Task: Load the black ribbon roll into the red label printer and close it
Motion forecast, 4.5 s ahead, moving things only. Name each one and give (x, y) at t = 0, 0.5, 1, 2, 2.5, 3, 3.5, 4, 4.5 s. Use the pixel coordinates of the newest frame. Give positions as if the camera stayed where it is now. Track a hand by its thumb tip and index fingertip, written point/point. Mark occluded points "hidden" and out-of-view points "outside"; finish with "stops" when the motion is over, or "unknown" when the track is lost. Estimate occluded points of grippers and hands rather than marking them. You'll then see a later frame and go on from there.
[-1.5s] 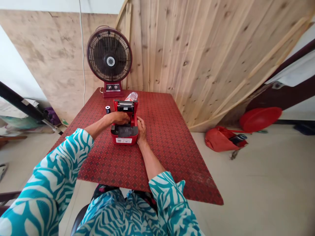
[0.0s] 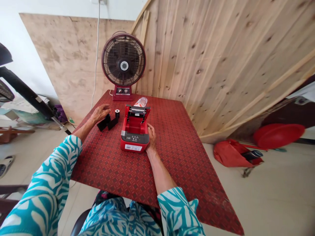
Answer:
black ribbon roll with white core: (117, 114) (117, 114) (123, 117) (137, 127) (136, 129) (138, 134) (137, 134) (135, 133) hidden
left hand: (110, 111)/(110, 107) (116, 114)/(119, 111) unknown
right hand: (148, 127)/(146, 125) (149, 127)/(145, 124) (148, 127)/(146, 124) (147, 126)/(145, 123) (147, 126)/(145, 123) (148, 127)/(145, 123) (148, 127)/(146, 124) (151, 118)/(147, 115) (150, 117)/(145, 119)

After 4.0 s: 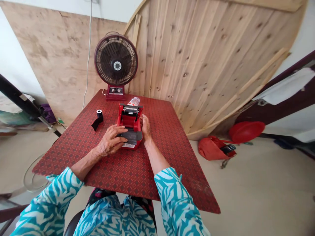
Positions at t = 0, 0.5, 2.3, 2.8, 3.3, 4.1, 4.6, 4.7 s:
black ribbon roll with white core: (129, 130) hidden hidden hidden hidden (131, 123) stops
left hand: (123, 143)/(127, 142) (123, 143)/(127, 143) (121, 128)/(120, 118) (117, 132)/(119, 119) (117, 131)/(119, 119) (125, 126)/(126, 122) (129, 128)/(130, 125) (129, 127)/(130, 125)
right hand: (143, 116)/(140, 114) (143, 116)/(138, 118) (139, 126)/(141, 119) (142, 126)/(140, 123) (142, 126)/(139, 123) stops

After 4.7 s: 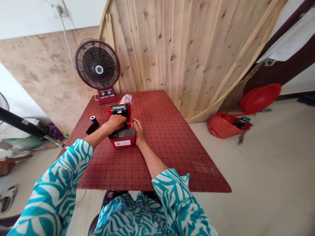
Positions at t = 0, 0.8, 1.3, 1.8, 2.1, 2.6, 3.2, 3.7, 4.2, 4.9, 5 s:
black ribbon roll with white core: (94, 121) (94, 121) (94, 121) (94, 121) (94, 121) (93, 121) (122, 124) (125, 126) (121, 128) (118, 130) (117, 129)
black ribbon roll with white core: (124, 124) (123, 120) (95, 111) (107, 115) stops
left hand: (124, 127)/(126, 124) (124, 123)/(128, 117) (98, 112)/(96, 109) (107, 117)/(107, 114) (91, 112)/(91, 110) (96, 122)/(94, 118) (122, 126)/(123, 121) (124, 127)/(125, 128) (120, 134)/(121, 130) (120, 141)/(123, 141) (120, 141)/(123, 141)

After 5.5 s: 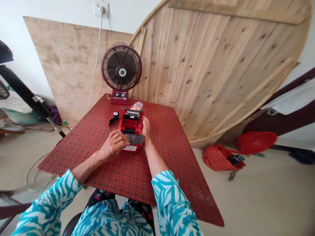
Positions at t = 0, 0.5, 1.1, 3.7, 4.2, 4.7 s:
left hand: (126, 145)/(129, 144) (126, 144)/(129, 142) (126, 144)/(129, 143) (120, 132)/(122, 123) stops

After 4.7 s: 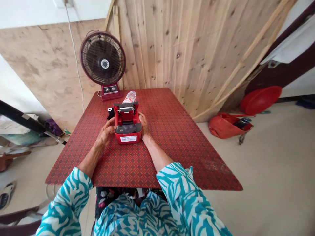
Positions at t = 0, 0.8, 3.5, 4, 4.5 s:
black ribbon roll with white core: (127, 123) (126, 123) (97, 123) stops
black ribbon roll with white core: (111, 112) (111, 112) (106, 110) (128, 117) (127, 121)
left hand: (117, 127)/(117, 118) (129, 122)/(131, 122) (106, 110)/(107, 107) (131, 122)/(130, 120) (129, 123)/(130, 124)

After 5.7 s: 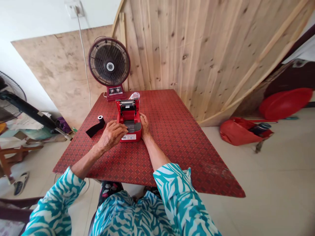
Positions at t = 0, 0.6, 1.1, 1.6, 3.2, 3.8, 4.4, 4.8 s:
left hand: (126, 133)/(128, 133) (126, 138)/(129, 135) (121, 132)/(124, 129) (119, 121)/(118, 115) (117, 126)/(120, 115) (131, 115)/(131, 112) (130, 120)/(131, 118) (129, 121)/(131, 119)
right hand: (141, 116)/(138, 113) (140, 104)/(136, 104) (138, 114)/(139, 112) (138, 115)/(138, 110) unknown

